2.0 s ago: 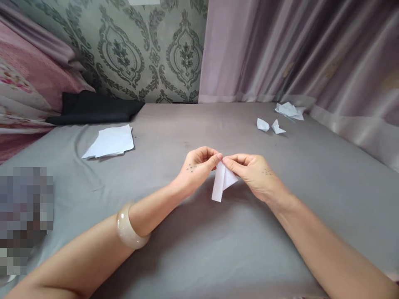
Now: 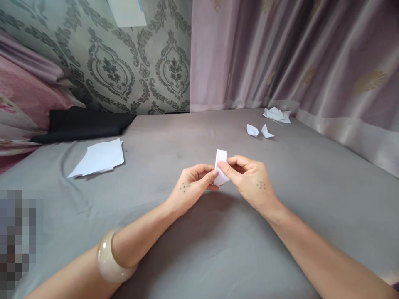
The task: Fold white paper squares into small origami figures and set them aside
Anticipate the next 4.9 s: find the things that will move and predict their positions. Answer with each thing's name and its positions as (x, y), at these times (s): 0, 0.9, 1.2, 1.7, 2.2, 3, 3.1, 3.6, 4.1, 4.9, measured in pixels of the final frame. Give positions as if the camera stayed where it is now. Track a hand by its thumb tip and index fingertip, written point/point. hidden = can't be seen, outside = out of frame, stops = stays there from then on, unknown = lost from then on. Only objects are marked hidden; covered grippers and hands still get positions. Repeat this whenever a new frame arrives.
folded white origami paper: (221, 168) (211, 170) (212, 168) (215, 168) (218, 170) (213, 170) (214, 171) (216, 172) (217, 174) (217, 177)
left hand: (221, 171)/(223, 172) (208, 161)/(211, 161) (208, 161)/(212, 160) (212, 164)/(216, 163) (215, 168)/(220, 166) (210, 162)/(214, 163) (211, 163)/(215, 163) (213, 167)/(219, 166) stops
right hand: (221, 163)/(219, 169) (215, 167)/(218, 167) (217, 168)/(216, 168) (222, 169)/(219, 176) (219, 168)/(225, 170) (222, 172)/(222, 164) (221, 173)/(221, 164) (219, 169)/(216, 167) (222, 168)/(217, 168) (229, 174)/(214, 170)

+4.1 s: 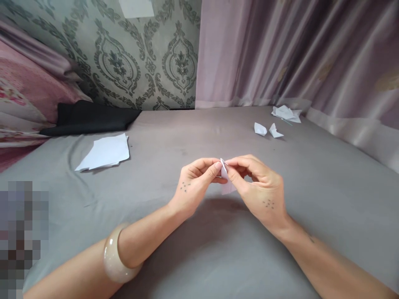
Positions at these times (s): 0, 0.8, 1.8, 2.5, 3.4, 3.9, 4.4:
folded white origami paper: (225, 174) (225, 177) (225, 180) (224, 180) (221, 183) stops
left hand: (222, 165)/(225, 166) (220, 163)/(225, 166) (220, 162)/(223, 165) (221, 162)/(223, 169) (219, 162)/(220, 169) (221, 163)/(220, 167) (222, 164)/(217, 165)
right hand: (230, 168)/(225, 168) (237, 174)/(222, 169) (238, 179)/(221, 171) (223, 172)/(223, 174) (226, 172)/(216, 163) (223, 167)/(220, 163) (223, 167)/(219, 164)

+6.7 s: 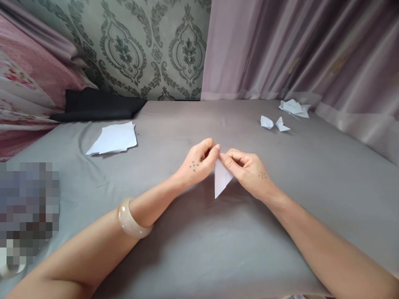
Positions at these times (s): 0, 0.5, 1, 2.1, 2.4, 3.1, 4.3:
folded white origami paper: (222, 177) (221, 172) (231, 161) (220, 153) (218, 152) (211, 152) (225, 167)
left hand: (221, 146)/(210, 158) (223, 143)/(210, 158) (230, 155)/(228, 162) (213, 159)/(217, 151) (213, 156)/(215, 144) (212, 154)/(218, 143) (224, 163)/(227, 165)
right hand: (221, 157)/(225, 170) (222, 155)/(219, 158) (235, 147)/(232, 154) (219, 163)/(224, 164) (227, 159)/(227, 169) (229, 162)/(228, 163) (235, 151)/(231, 161)

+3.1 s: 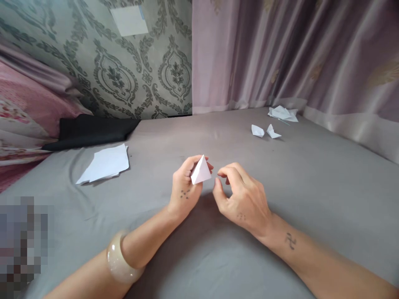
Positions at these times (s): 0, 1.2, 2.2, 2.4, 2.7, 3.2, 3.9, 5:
folded white origami paper: (201, 170) (217, 185) (216, 183) (215, 185) (217, 184) (220, 176) (221, 177) (216, 187)
left hand: (203, 173)/(208, 161) (215, 181)/(219, 182) (219, 172)/(221, 175) (219, 172)/(220, 178) (219, 173)/(220, 180) (220, 175)/(218, 179) (218, 173)/(213, 181) (219, 171)/(205, 185)
right hand: (220, 180)/(220, 180) (224, 169)/(222, 178) (221, 175)/(215, 176) (219, 179)/(215, 181) (220, 177)/(221, 185) (221, 172)/(216, 177) (217, 182)/(217, 183) (211, 195)/(211, 193)

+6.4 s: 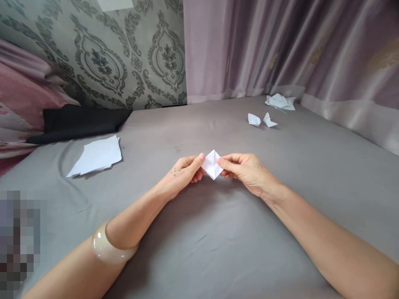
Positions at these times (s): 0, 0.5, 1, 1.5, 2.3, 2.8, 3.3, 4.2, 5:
folded white origami paper: (213, 164) (203, 163) (199, 163) (199, 162) (199, 163) (199, 162) (200, 163) (201, 164) (197, 162)
left hand: (208, 160)/(202, 176) (197, 160)/(188, 170) (191, 161)/(188, 166) (194, 171)/(198, 169) (191, 164)/(193, 167) (189, 161)/(191, 165) (191, 161)/(190, 166) (191, 161)/(201, 158) (190, 161)/(187, 158)
right hand: (215, 162)/(215, 165) (210, 158)/(206, 161) (205, 160)/(205, 156) (209, 168)/(196, 168) (207, 163)/(202, 165) (208, 159)/(206, 163) (207, 158)/(207, 164) (209, 159)/(213, 160) (199, 169)/(196, 160)

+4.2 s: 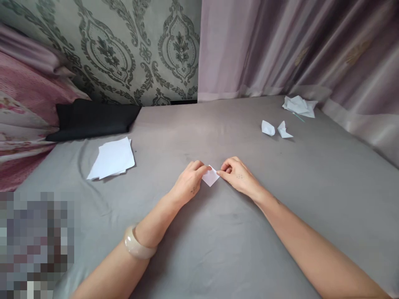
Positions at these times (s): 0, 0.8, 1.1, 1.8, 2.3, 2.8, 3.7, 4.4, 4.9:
folded white origami paper: (211, 176) (207, 174) (206, 175) (207, 175) (209, 178) (211, 166) (212, 171) stops
left hand: (201, 173)/(211, 170) (200, 171)/(197, 167) (196, 171)/(195, 169) (202, 171)/(197, 169) (204, 173)/(200, 170) (212, 170)/(210, 167) (208, 173)/(208, 174) (205, 178)/(205, 179) (202, 173)/(201, 175)
right hand: (219, 171)/(223, 172) (209, 183)/(206, 172) (208, 183)/(207, 172) (204, 181)/(204, 176) (210, 174)/(207, 171) (215, 171)/(216, 170) (219, 172)/(216, 173) (216, 179)/(214, 180) (217, 172)/(216, 176)

